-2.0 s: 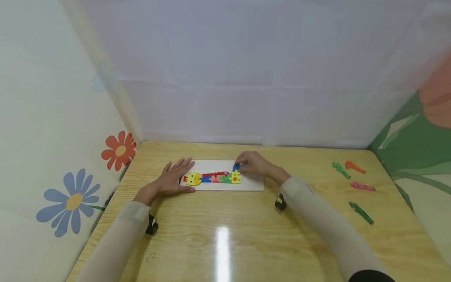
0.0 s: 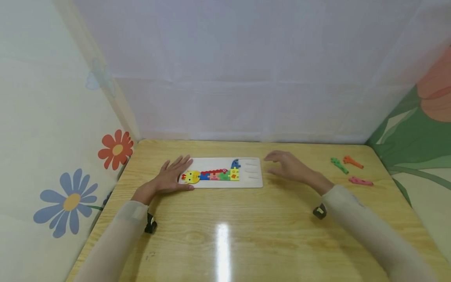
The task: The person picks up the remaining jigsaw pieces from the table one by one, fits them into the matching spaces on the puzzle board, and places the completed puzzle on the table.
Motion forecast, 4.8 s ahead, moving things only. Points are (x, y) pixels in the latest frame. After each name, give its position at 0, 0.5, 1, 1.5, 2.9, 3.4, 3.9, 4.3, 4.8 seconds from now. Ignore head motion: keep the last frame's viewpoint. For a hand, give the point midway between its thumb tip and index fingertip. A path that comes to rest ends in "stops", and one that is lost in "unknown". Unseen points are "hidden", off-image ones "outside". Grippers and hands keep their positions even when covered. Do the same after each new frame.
right hand: (259, 166) (271, 168) (282, 170) (294, 172) (318, 178) (328, 179) (337, 181) (341, 183) (346, 183)

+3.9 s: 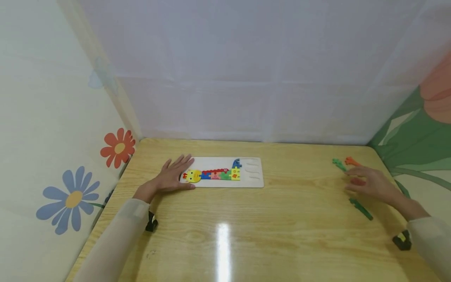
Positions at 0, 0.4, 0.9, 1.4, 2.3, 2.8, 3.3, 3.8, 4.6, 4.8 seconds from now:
pink leg puzzle piece: (361, 183) (361, 183) (361, 183) (361, 183) (361, 183) (361, 183) (359, 184) (355, 183) (348, 181) (345, 180)
right hand: (338, 181) (343, 183) (347, 184) (350, 184) (348, 184) (348, 185) (348, 185) (345, 185) (334, 184) (333, 184)

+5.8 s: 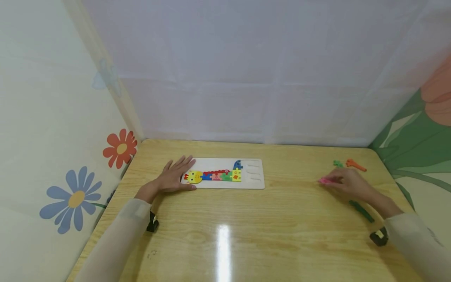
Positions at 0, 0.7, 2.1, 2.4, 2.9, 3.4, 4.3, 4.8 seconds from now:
pink leg puzzle piece: (329, 182) (319, 182) (300, 182) (295, 182) (287, 180) (280, 181) (267, 179) (261, 178)
right hand: (315, 183) (306, 184) (288, 184) (284, 183) (275, 182) (268, 181) (256, 181) (249, 180)

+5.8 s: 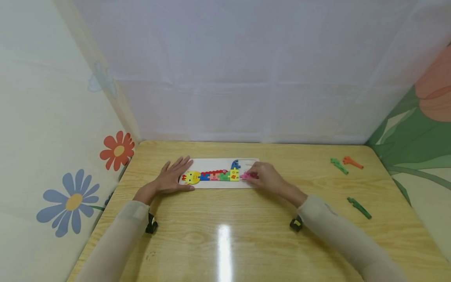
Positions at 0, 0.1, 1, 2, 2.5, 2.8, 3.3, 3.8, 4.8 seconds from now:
right hand: (238, 179) (237, 178) (235, 179) (236, 179) (235, 180) (235, 180) (237, 178) (241, 178) (269, 172)

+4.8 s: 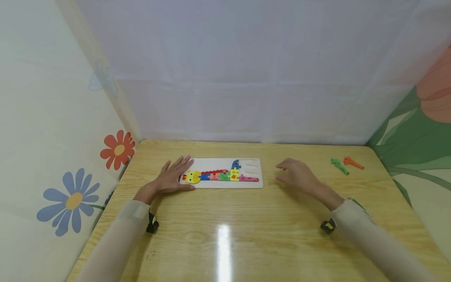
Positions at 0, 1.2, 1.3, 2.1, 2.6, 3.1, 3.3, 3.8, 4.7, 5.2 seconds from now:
right hand: (269, 172) (295, 169) (297, 169) (307, 168) (314, 167) (321, 168) (322, 167) (328, 167) stops

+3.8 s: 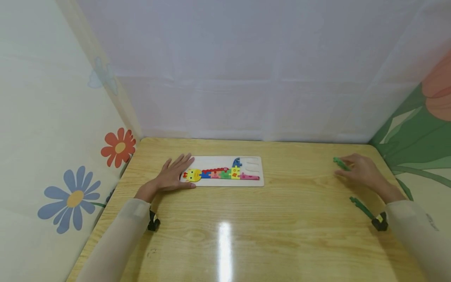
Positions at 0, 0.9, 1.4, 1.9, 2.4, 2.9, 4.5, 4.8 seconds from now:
light green leg puzzle piece: (342, 164) (341, 164) (341, 164) (340, 164) (337, 165) (335, 166) (326, 164) (322, 165)
right hand: (329, 166) (332, 166) (332, 166) (330, 166) (329, 167) (329, 167) (319, 166) (316, 166)

